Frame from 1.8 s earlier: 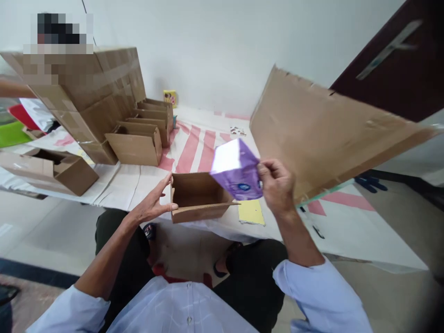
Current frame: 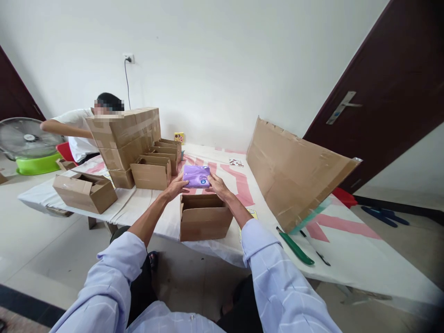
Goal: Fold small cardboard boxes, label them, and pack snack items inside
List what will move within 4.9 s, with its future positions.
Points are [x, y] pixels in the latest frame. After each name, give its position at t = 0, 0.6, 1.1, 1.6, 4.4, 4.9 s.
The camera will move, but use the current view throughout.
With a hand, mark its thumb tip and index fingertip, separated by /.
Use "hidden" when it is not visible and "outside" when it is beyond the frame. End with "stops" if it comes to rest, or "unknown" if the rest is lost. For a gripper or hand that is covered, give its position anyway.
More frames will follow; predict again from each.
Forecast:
purple soft packet: [196, 177] [203, 180] [203, 181] [214, 161] [173, 163] [173, 163]
small cardboard box: [205, 217] [205, 217] [205, 217] [205, 217] [205, 213] [190, 194]
left hand: [191, 182]/[192, 172] [197, 185]/[197, 173] [198, 186]/[197, 173] [204, 170]/[201, 148] [183, 183]/[183, 181] [175, 194]/[176, 193]
right hand: [205, 172]/[203, 168] [212, 180]/[209, 173] [213, 180]/[212, 173] [224, 167]/[225, 151] [212, 228]/[222, 206] [207, 228]/[219, 206]

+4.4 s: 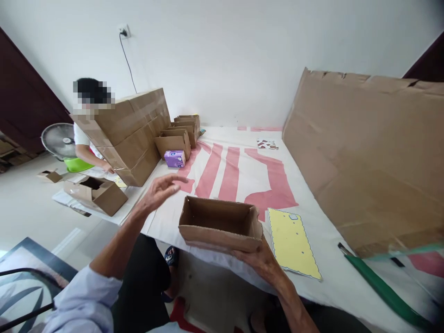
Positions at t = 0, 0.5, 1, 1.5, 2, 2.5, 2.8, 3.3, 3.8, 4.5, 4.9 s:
small cardboard box: [221, 225] [198, 199] [168, 162] [155, 165] stops
small cardboard box: [96, 194] [96, 194] [96, 194] [96, 194] [104, 193] [159, 213] [199, 223] [204, 226] [205, 229] [204, 226] [203, 230]
left hand: [183, 189]/[187, 183] [181, 198]/[183, 197] [157, 160]/[158, 160] [137, 175]/[139, 163] [89, 201]/[89, 196] [178, 217]/[181, 218] [221, 229]/[218, 232] [172, 213]/[180, 210] [178, 212]/[185, 206] [184, 210]/[190, 206] [181, 234]/[188, 204]
right hand: [232, 247]/[246, 213] [226, 242]/[241, 214] [227, 246]/[230, 220] [225, 241]/[227, 221] [226, 238]/[227, 221] [218, 244]/[227, 215] [221, 248]/[234, 213] [229, 239]/[235, 212] [230, 227]/[230, 223] [211, 224]/[213, 222] [214, 253]/[214, 257]

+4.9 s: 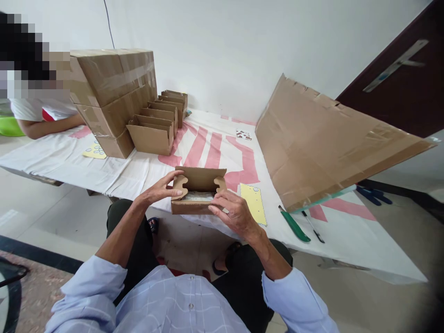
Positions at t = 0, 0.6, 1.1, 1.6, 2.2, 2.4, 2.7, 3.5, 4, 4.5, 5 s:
small cardboard box: [199, 192] [199, 194] [203, 195] [204, 204] [204, 214] [204, 219] [205, 219] [205, 219] [206, 219] [205, 217] [206, 205]
left hand: [183, 194]/[185, 173] [186, 205]/[188, 176] [193, 201]/[190, 180] [193, 211]/[189, 185] [193, 220]/[190, 190] [192, 225]/[189, 198] [191, 224]/[188, 200] [191, 223]/[189, 196] [192, 223]/[190, 196] [192, 221]/[191, 192] [175, 196]/[183, 183]
right hand: [211, 205]/[209, 208] [204, 207]/[200, 204] [211, 180]/[211, 172] [202, 180]/[201, 179] [207, 182]/[208, 187] [211, 189]/[209, 192] [207, 209]/[200, 187] [206, 185]/[207, 191] [210, 186]/[213, 191] [201, 193]/[205, 194] [207, 180]/[206, 180]

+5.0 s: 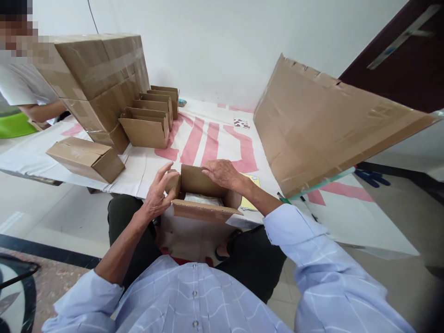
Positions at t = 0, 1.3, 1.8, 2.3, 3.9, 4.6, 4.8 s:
small cardboard box: [205, 195] [204, 210] [205, 210] [208, 203] [208, 200] [212, 188] [211, 186]
white and brown snack bag: [204, 200] [200, 207] [199, 206] [201, 194] [206, 206] [216, 178] [225, 165]
left hand: [173, 189]/[180, 176] [182, 224]/[188, 182] [185, 222]/[189, 182] [187, 214]/[188, 179] [187, 208]/[189, 208] [199, 188]/[196, 166] [200, 180]/[196, 158]
right hand: [205, 171]/[204, 171] [214, 216]/[210, 204] [216, 213]/[211, 210] [218, 188]/[221, 197] [205, 198]/[209, 199] [225, 174]/[228, 180] [233, 160]/[237, 166]

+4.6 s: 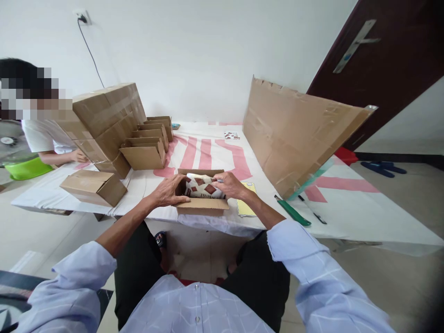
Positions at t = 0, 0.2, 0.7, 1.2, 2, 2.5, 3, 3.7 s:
white and brown snack bag: [203, 187] [207, 174] [198, 166] [188, 141] [191, 152] [190, 151] [187, 160] [184, 140]
left hand: [191, 199]/[188, 180] [191, 192]/[187, 172] [186, 162]/[187, 163] [185, 155]/[180, 145] [186, 163]/[183, 153] [185, 163]/[182, 153] [186, 169]/[179, 163] [174, 158]/[170, 147]
right hand: [212, 183]/[216, 188] [215, 169]/[221, 174] [214, 147]/[214, 150] [205, 141]/[205, 140] [206, 154]/[203, 153] [204, 154]/[201, 153] [202, 163]/[201, 164] [211, 149]/[207, 139]

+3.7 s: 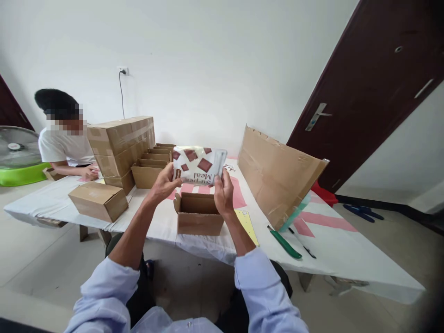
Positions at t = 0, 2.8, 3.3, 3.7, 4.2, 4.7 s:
small cardboard box: [200, 214] hidden hidden [188, 208] [147, 177] [147, 176]
white and brown snack bag: [199, 166] [158, 171] [164, 168] [164, 168] hidden hidden
left hand: [187, 179]/[184, 170] [163, 178]/[154, 172] [176, 176]/[175, 177] [180, 208]/[182, 212] [144, 175]/[146, 176] unknown

